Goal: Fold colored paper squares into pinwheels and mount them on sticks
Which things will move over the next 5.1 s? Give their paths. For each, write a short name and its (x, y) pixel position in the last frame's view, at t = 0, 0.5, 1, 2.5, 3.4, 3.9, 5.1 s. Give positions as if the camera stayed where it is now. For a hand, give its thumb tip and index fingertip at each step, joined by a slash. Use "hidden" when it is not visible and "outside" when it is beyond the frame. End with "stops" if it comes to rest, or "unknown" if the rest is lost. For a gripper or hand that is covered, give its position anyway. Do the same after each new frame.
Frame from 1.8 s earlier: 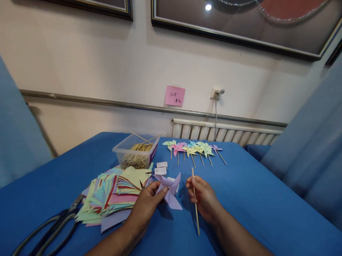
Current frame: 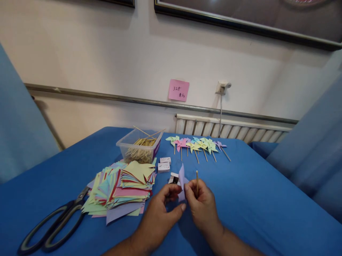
purple paper pinwheel: (182, 185) (174, 190) (172, 188) (170, 183) stops
wooden stick: (197, 186) (190, 193) (184, 187) (186, 218) (186, 217) (185, 217) (185, 220)
left hand: (185, 204)/(183, 189) (180, 193)/(183, 191) (174, 188)/(176, 190) (173, 185)/(175, 188) stops
right hand: (186, 186)/(188, 192) (180, 192)/(180, 197) (185, 188)/(183, 202) (178, 193)/(174, 205) (176, 196)/(174, 205) (175, 196)/(174, 205) (178, 195)/(174, 207)

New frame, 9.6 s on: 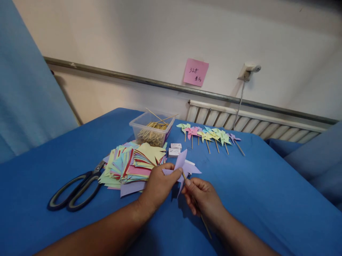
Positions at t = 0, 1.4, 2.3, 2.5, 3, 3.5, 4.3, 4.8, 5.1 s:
right hand: (186, 179)/(183, 193) (185, 178)/(183, 192) (184, 179)/(183, 193) (184, 179)/(183, 194) (184, 169)/(182, 185) (185, 169)/(183, 185) (185, 171)/(182, 185) stops

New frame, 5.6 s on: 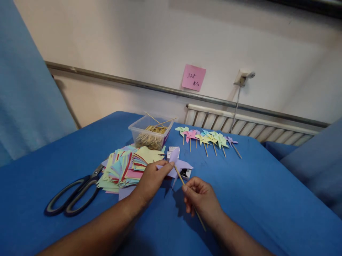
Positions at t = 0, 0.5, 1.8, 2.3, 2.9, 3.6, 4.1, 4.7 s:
purple paper pinwheel: (175, 165) (182, 168) (177, 163) (176, 163) (163, 150) (240, 138) (232, 139) (231, 139)
wooden stick: (190, 198) (192, 200) (185, 202) (183, 203) (173, 180) (240, 153) (236, 151) (235, 151)
left hand: (175, 163)/(173, 174) (167, 156)/(179, 165) (178, 165)/(176, 164) (178, 165)/(174, 164) (166, 154)/(162, 154) (183, 171)/(179, 170) (182, 175)/(180, 174) (184, 176)/(182, 176)
right hand: (182, 185)/(185, 192) (184, 181)/(185, 190) (182, 183)/(177, 190) (180, 183)/(176, 191) (171, 194)/(176, 198) (238, 157)/(238, 160) stops

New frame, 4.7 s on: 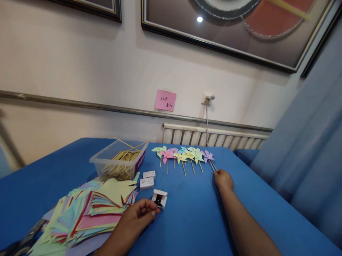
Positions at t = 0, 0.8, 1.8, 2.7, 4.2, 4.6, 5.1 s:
wooden stick: (213, 167) (214, 175) stops
yellow paper square with slits: (117, 190) (117, 190) (117, 190) (117, 190) (117, 190) (112, 198) (110, 198)
left hand: (159, 212)/(158, 211) (161, 239)/(165, 238) (155, 225)/(160, 224) (131, 202)/(125, 195) (129, 201)/(124, 197) (126, 198)/(123, 201) (126, 193)/(121, 205)
right hand: (215, 172)/(216, 175) (189, 178)/(187, 177) (165, 207)/(164, 202) (156, 224)/(154, 222) (153, 240)/(147, 240) (152, 241)/(147, 242) (166, 208)/(168, 193)

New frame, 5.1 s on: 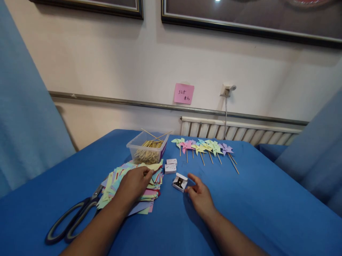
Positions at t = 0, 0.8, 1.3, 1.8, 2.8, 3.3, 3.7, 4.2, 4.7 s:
small open box of pins: (180, 183) (172, 190) (172, 195) (174, 197) stops
yellow paper square with slits: (152, 167) (152, 167) (153, 163) (157, 163) (189, 180) (181, 187) (171, 178) (175, 192) (176, 181)
left hand: (155, 171)/(151, 180) (151, 172)/(149, 181) (152, 165)/(152, 168) (153, 167)/(154, 164) (179, 184)/(176, 187) (180, 185)/(183, 184) (169, 174)/(172, 169) (174, 185)/(178, 183) (172, 178)/(178, 178)
right hand: (187, 187)/(188, 176) (177, 194)/(177, 183) (180, 195)/(177, 182) (186, 190)/(181, 185) (195, 179)/(186, 181) (192, 184)/(184, 195) (196, 181)/(195, 179) (194, 187)/(188, 174) (191, 191)/(186, 176)

